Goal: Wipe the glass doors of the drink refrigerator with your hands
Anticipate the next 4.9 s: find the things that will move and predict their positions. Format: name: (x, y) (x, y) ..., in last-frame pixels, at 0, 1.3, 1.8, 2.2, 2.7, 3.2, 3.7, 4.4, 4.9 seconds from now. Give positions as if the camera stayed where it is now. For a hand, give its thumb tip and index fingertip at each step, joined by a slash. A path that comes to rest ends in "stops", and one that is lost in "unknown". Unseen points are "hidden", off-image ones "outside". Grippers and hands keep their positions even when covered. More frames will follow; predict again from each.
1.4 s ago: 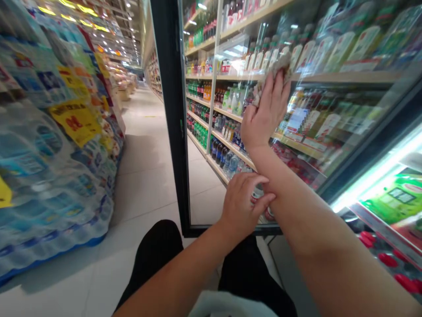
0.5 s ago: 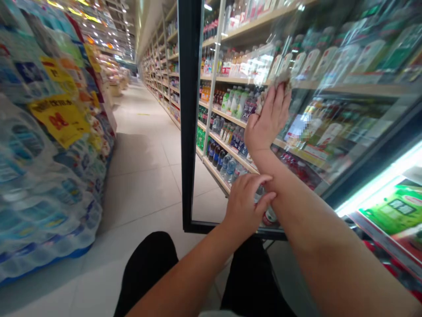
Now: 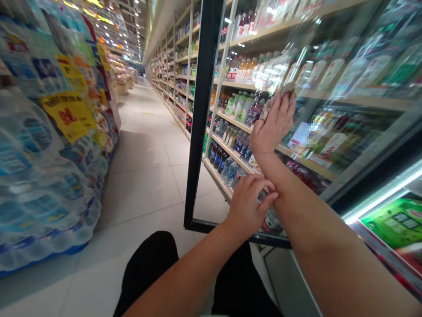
crumpled grey cloth: (278, 100) (259, 123) (269, 95) (302, 101) (312, 130) (322, 126) (286, 139) (277, 152) (300, 137)
black-framed glass refrigerator door: (287, 91) (300, 86) (325, 60) (393, 45) (387, 47) (380, 51) (370, 54) (359, 58) (357, 63)
left hand: (276, 194)/(274, 189) (249, 191)/(245, 170) (246, 141)/(248, 112) (275, 141)/(291, 93) (265, 138)/(274, 96) stops
right hand: (264, 121)/(277, 95) (248, 139)/(250, 119) (258, 121)/(254, 90) (283, 134)/(286, 92) (291, 152)/(307, 123) (294, 151)/(310, 120) (278, 154)/(284, 124) (266, 171)/(267, 148) (281, 159)/(292, 129)

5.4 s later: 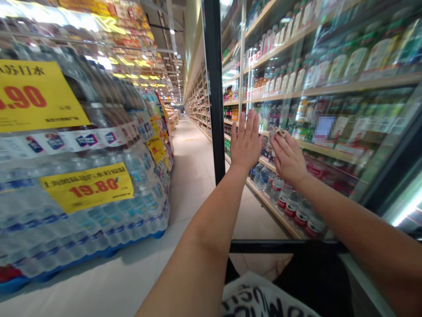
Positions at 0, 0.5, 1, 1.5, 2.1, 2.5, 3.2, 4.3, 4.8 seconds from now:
crumpled grey cloth: (278, 140) (286, 128) (293, 116) (280, 131) (280, 131) (286, 130) (263, 93) (248, 128) (257, 133)
black-framed glass refrigerator door: (293, 90) (298, 85) (312, 78) (305, 73) (303, 60) (306, 60) (297, 62) stops
left hand: (261, 136)/(258, 115) (261, 136)/(257, 114) (261, 134)/(256, 113) (259, 134)/(256, 113) (266, 142)/(272, 124) (295, 148)/(296, 122) (269, 114)/(272, 92) (253, 137)/(255, 114) (268, 148)/(270, 128)
right hand: (275, 154)/(270, 137) (280, 143)/(277, 123) (287, 134)/(284, 115) (274, 147)/(268, 130) (279, 147)/(286, 122) (287, 142)/(305, 115) (318, 135)/(334, 117) stops

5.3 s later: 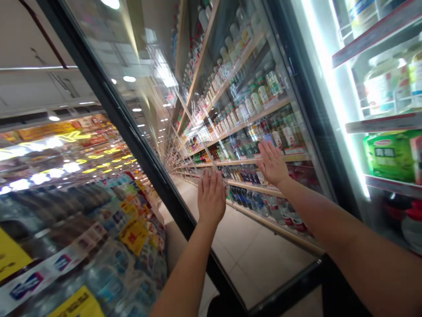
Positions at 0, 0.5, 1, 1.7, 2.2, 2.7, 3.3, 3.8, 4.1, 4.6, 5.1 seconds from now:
crumpled grey cloth: (212, 181) (208, 170) (231, 179) (216, 176) (219, 179) (218, 179) (230, 188) (230, 177) (235, 182) (240, 186) (241, 183)
left hand: (223, 186)/(220, 171) (218, 175)/(209, 159) (241, 186)/(239, 170) (228, 181)/(222, 165) (230, 185)/(229, 169) (229, 185)/(226, 169) (240, 195)/(240, 179) (239, 183)/(236, 167) (244, 188)/(242, 173) (251, 194)/(249, 178) (251, 193)/(252, 177)

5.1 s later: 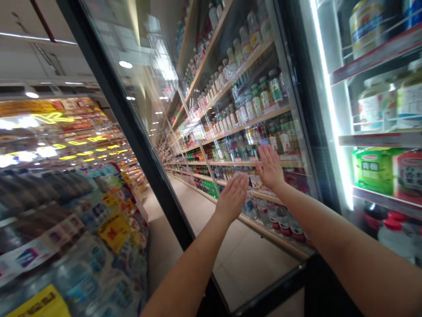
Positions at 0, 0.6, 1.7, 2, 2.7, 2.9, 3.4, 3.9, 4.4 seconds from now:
crumpled grey cloth: (238, 183) (229, 168) (233, 174) (236, 176) (231, 173) (231, 173) (240, 171) (236, 169) (236, 169)
left hand: (247, 194)/(249, 179) (239, 174)/(237, 157) (242, 182)/(242, 165) (236, 182)/(237, 165) (233, 193)/(227, 176) (233, 197)/(224, 180) stops
right hand: (257, 163)/(259, 147) (257, 163)/(258, 147) (249, 174)/(248, 156) (240, 188)/(237, 165) (231, 191)/(230, 169) (230, 188)/(229, 168) (243, 184)/(234, 171) (231, 186)/(229, 171) (240, 181)/(229, 168)

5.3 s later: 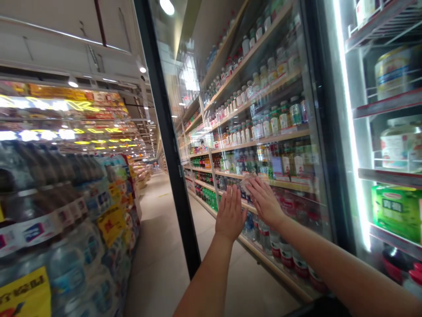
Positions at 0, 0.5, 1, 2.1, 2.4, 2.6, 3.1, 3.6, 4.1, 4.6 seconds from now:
crumpled grey cloth: (252, 184) (254, 195) (252, 192) (259, 183) (260, 183) (257, 189) (252, 183) (250, 181) (249, 187) (250, 180)
right hand: (253, 197)/(245, 184) (254, 210)/(248, 196) (254, 202)/(245, 189) (258, 194)/(254, 178) (258, 195)/(254, 180) (256, 197)/(250, 182) (252, 194)/(247, 178) (251, 192)/(246, 176) (248, 197)/(240, 183) (250, 192)/(244, 176)

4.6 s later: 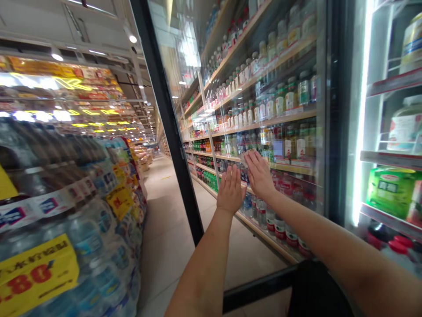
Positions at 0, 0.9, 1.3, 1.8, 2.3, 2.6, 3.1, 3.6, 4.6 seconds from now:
crumpled grey cloth: (251, 161) (250, 166) (250, 167) (256, 162) (251, 168) (256, 164) (250, 174) (251, 166) (250, 161)
right hand: (250, 172)/(244, 157) (251, 175)/(244, 161) (251, 177)/(243, 164) (256, 174)/(250, 159) (254, 177)/(245, 164) (256, 175)/(250, 160) (251, 184)/(242, 171) (251, 177)/(244, 162) (250, 173)/(242, 160)

